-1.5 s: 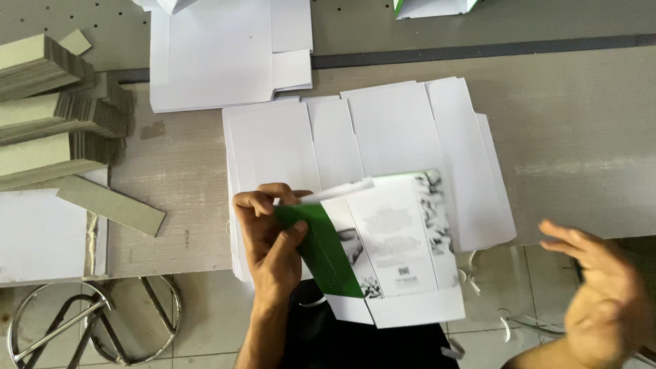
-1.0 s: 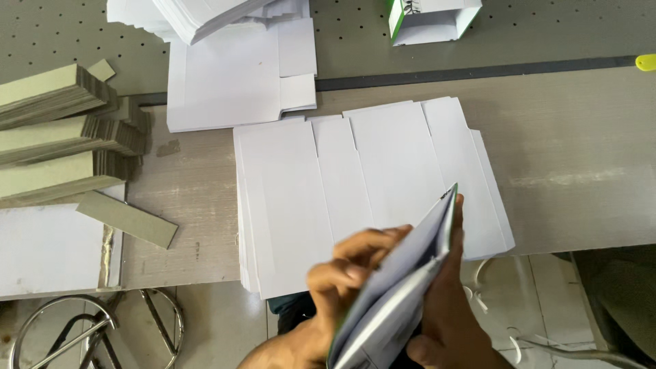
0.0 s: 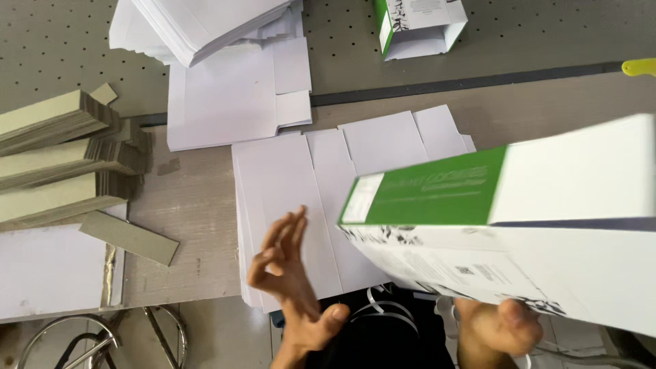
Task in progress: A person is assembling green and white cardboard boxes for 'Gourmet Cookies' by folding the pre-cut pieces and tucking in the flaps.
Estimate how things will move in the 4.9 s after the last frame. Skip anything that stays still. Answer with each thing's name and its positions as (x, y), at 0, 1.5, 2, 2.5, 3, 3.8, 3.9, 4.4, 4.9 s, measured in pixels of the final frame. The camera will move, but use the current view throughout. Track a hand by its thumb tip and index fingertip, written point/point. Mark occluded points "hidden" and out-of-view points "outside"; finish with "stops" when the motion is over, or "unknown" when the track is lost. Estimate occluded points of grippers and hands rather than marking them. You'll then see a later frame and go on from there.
green and white cookie box: (492, 225) (395, 248) (382, 214) (362, 194) (349, 181) (340, 184) (328, 182) (382, 237) (389, 230)
white tape backing strip: hidden hidden hidden hidden hidden (430, 213) (465, 203) (531, 363) hidden
left hand: (352, 312)/(290, 259) (376, 313)/(370, 273) (353, 262)/(371, 253) (357, 240)/(384, 229) (344, 222)/(372, 210) (342, 233)/(370, 219) (328, 230)/(335, 213) (351, 294)/(335, 252) (363, 287)/(348, 244)
right hand: (511, 312)/(515, 279) (424, 306)/(409, 268) (431, 284)/(436, 260) (383, 255)/(388, 248) (387, 238)/(382, 237) (436, 209)/(439, 210) (475, 209)/(482, 213) (488, 362)/(491, 358) outside

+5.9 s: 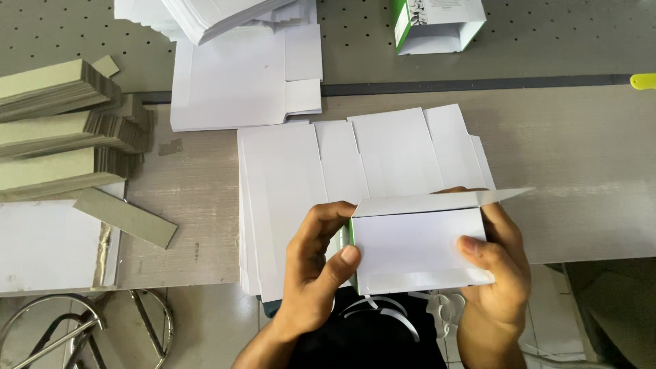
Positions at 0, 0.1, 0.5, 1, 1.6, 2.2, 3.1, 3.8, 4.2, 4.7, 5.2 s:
green and white cookie box: (418, 244) (419, 246) (422, 247) (421, 253) (414, 250) (404, 236) (452, 5) (438, 6) stops
clear plastic box: hidden hidden hidden hidden hidden hidden (575, 109) (575, 109) (556, 102) (562, 10) outside
left hand: (356, 253)/(356, 223) (355, 253)/(357, 226) (352, 251)/(361, 228) (352, 250)/(363, 225) (365, 310)/(376, 253) (351, 279)/(381, 282) (385, 279)/(387, 232) (383, 275)/(384, 230) stops
right hand: (474, 250)/(465, 203) (470, 252)/(448, 217) (485, 255)/(475, 230) (439, 307)/(459, 261) (446, 298)/(428, 265) (494, 298)/(503, 268) outside (398, 121)/(395, 115) (530, 131)/(523, 149) (492, 131)/(492, 108) (567, 3)/outside

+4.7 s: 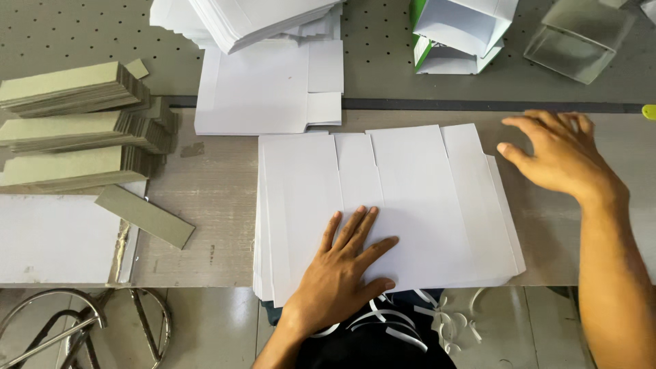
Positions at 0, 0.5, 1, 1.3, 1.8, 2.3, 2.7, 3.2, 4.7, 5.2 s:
green and white cookie box: (387, 212) (387, 212) (387, 212) (387, 212) (395, 212) (394, 204) (386, 200) (398, 198) (399, 206) (366, 212)
clear plastic box: (579, 39) (619, 1) (653, 65) stops
left hand: (394, 287)/(397, 242) (393, 284)/(396, 243) (384, 303)/(397, 245) (379, 302)/(380, 260) (356, 304)/(360, 280) (335, 277)/(346, 282) (341, 260)/(339, 220) (350, 267)/(337, 217) (398, 272)/(401, 225) (359, 281)/(369, 253)
right hand: (506, 151)/(506, 128) (581, 33)/outside (443, 231)/(432, 172) (403, 294)/(397, 264) (403, 296)/(397, 277) (417, 277)/(422, 279) (406, 251)/(402, 210) (356, 297)/(362, 227) (500, 272)/(496, 237) (365, 275)/(382, 213)

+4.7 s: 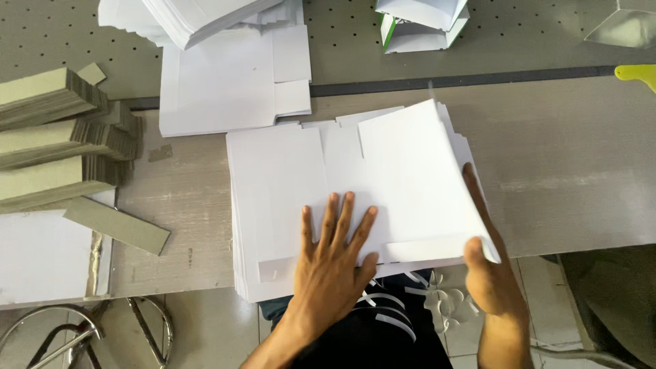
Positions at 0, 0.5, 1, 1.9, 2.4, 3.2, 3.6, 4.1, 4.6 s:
green and white cookie box: (364, 195) (332, 204) (331, 198) (326, 168) (279, 149) (289, 156) (272, 156) (201, 168) (380, 270)
white tape backing strip: hidden hidden hidden hidden hidden hidden (400, 253) (381, 350) hidden
left hand: (380, 260)/(377, 212) (342, 272)/(349, 244) (374, 280)/(380, 226) (233, 250)/(220, 190) (341, 247)/(276, 213) (342, 240)/(347, 248) (357, 249)/(336, 249) (86, 266)/(49, 300) (273, 217)/(279, 231)
right hand: (478, 250)/(474, 215) (347, 266)/(357, 202) (378, 286)/(384, 188) (409, 294)/(477, 248) (364, 263)/(372, 261) (380, 265)/(392, 262) (384, 262)/(406, 270) outside (503, 257)/(449, 205)

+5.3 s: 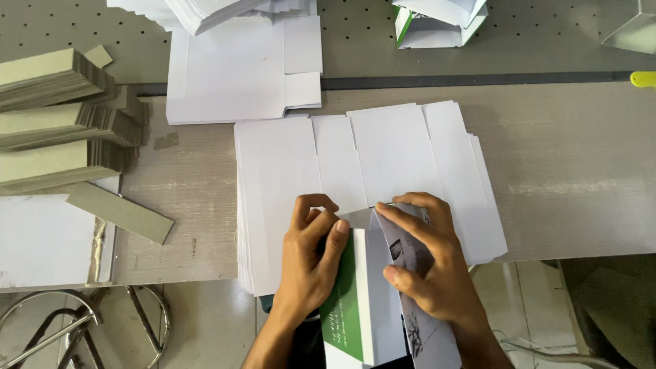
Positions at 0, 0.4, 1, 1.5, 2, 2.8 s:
green and white cookie box: (381, 287) (380, 287) (380, 283) (383, 290) (383, 266) (380, 259)
left hand: (342, 227)/(338, 250) (354, 231)/(348, 249) (353, 228)/(347, 245) (367, 235)/(361, 248) (347, 208)/(335, 186) (347, 234)/(348, 194)
right hand: (390, 279)/(379, 216) (384, 270)/(377, 221) (370, 272)/(369, 227) (381, 232)/(381, 239) (385, 233)/(366, 197) (372, 229)/(354, 194)

